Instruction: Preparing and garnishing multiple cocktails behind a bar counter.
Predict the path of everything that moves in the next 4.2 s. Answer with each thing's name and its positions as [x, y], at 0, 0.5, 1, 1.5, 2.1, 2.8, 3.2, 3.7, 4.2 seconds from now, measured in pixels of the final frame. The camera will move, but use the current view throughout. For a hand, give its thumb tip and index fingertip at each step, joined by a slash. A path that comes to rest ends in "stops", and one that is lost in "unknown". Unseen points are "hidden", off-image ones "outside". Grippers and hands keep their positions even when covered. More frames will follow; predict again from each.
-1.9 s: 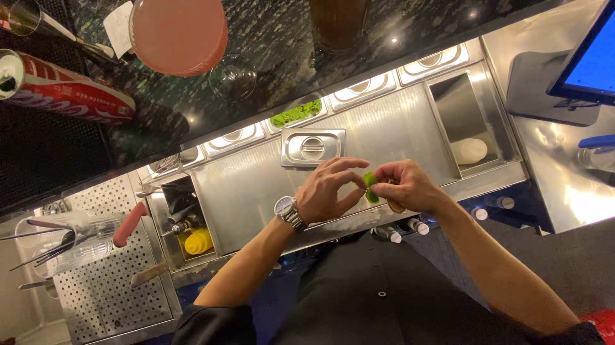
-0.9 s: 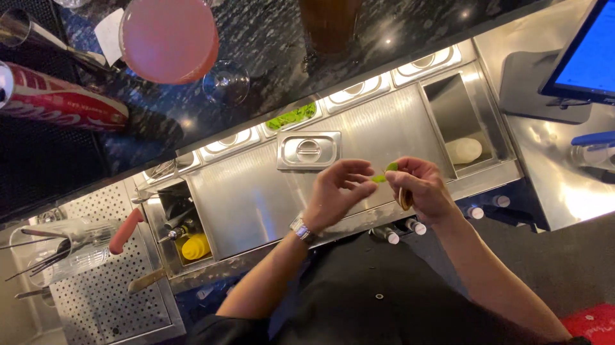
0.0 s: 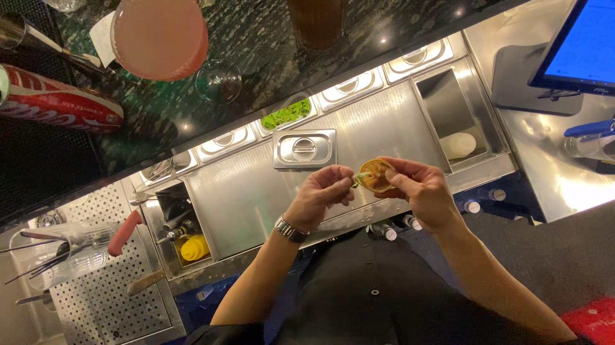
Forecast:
mint sprig: [361, 178] [366, 174] [367, 175] [369, 175] [373, 179] stops
left hand: [344, 182]/[350, 177] [354, 179]/[355, 173] [357, 179]/[356, 172] [361, 181]/[359, 176] [360, 184]/[358, 175] [363, 181]/[358, 175] [363, 177]/[357, 172] [362, 171]/[354, 165] [366, 183]/[366, 177]
right hand: [391, 171]/[378, 163] [383, 176]/[373, 167] [381, 177]/[372, 169] [381, 175]/[372, 167] [383, 172]/[380, 163] [380, 176]/[377, 167] [376, 178]/[375, 170] [384, 177]/[381, 170] [385, 177]/[378, 173]

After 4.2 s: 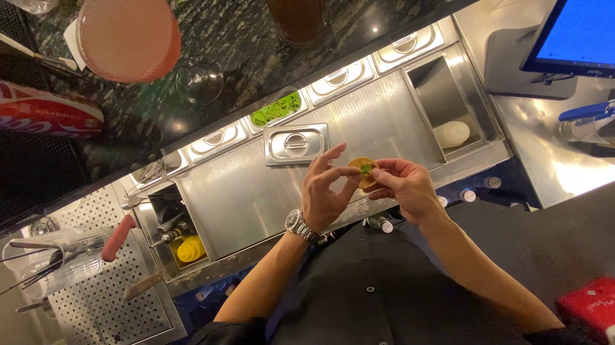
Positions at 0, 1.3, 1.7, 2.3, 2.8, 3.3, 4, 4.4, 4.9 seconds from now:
mint sprig: [366, 170] [191, 201] [100, 51] [133, 21] stops
dried orange slice: [362, 173] [197, 195] [110, 46] [142, 14] stops
steel pan lid: [296, 144] [296, 144] [296, 144] [296, 144] [297, 132] [285, 110] hidden hidden [284, 109]
steel pan lid: [215, 141] [215, 141] [215, 141] [215, 141] [215, 141] [215, 141] [262, 170] [243, 156] [220, 140]
steel pan lid: [339, 79] [339, 79] [339, 79] [339, 79] [339, 79] [339, 79] [345, 114] [348, 129] [345, 140]
left hand: [359, 176]/[358, 170] [216, 225]/[169, 171] [147, 89]/outside [146, 173]/[112, 164] [311, 149]/[309, 130] [297, 111]/[288, 119] [266, 175]/[263, 167] [230, 144]/[223, 131] [221, 184]/[218, 183]
right hand: [378, 169]/[371, 166] [383, 165]/[373, 166] [380, 176]/[373, 172] [384, 172]/[377, 168] [376, 194]/[374, 184] [381, 165]/[383, 154] [334, 71]/[335, 57] [353, 135]/[351, 130] [359, 154]/[363, 139]

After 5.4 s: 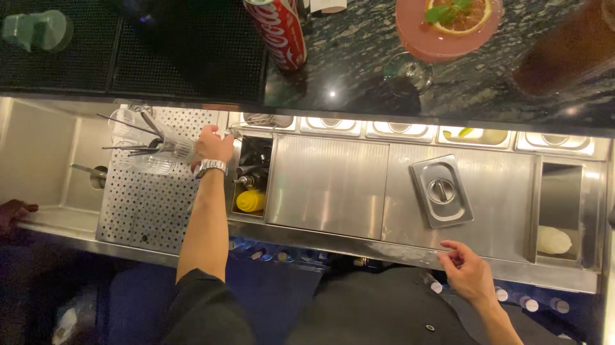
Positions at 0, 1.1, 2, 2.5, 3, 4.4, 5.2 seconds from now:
long metal tweezers: hidden hidden [393, 206] [508, 171] hidden outside outside
left hand: [230, 138]/[220, 132] [254, 125]/[253, 127] [557, 265]/[560, 208] [534, 310]/[539, 301] [372, 225]/[369, 216] [364, 225]/[361, 213] [351, 226]/[349, 215]
right hand: [441, 255]/[444, 242] [427, 258]/[431, 245] [419, 225]/[421, 224] [488, 181]/[490, 165] [484, 145]/[488, 142] outside outside

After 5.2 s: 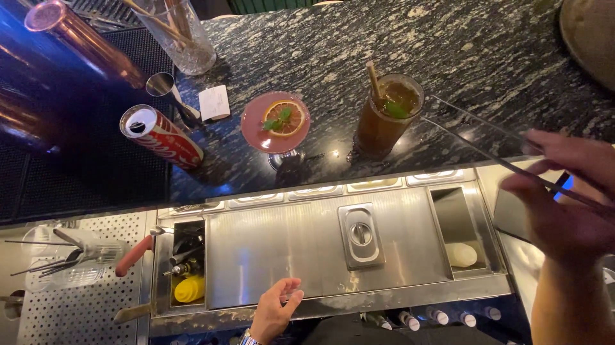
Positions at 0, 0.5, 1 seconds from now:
long metal tweezers: [509, 149] [333, 241] [187, 216]
left hand: [299, 293]/[297, 283] [293, 315]/[289, 305] outside
right hand: [504, 176]/[545, 152] [310, 262]/[313, 240] [215, 263]/[207, 232]

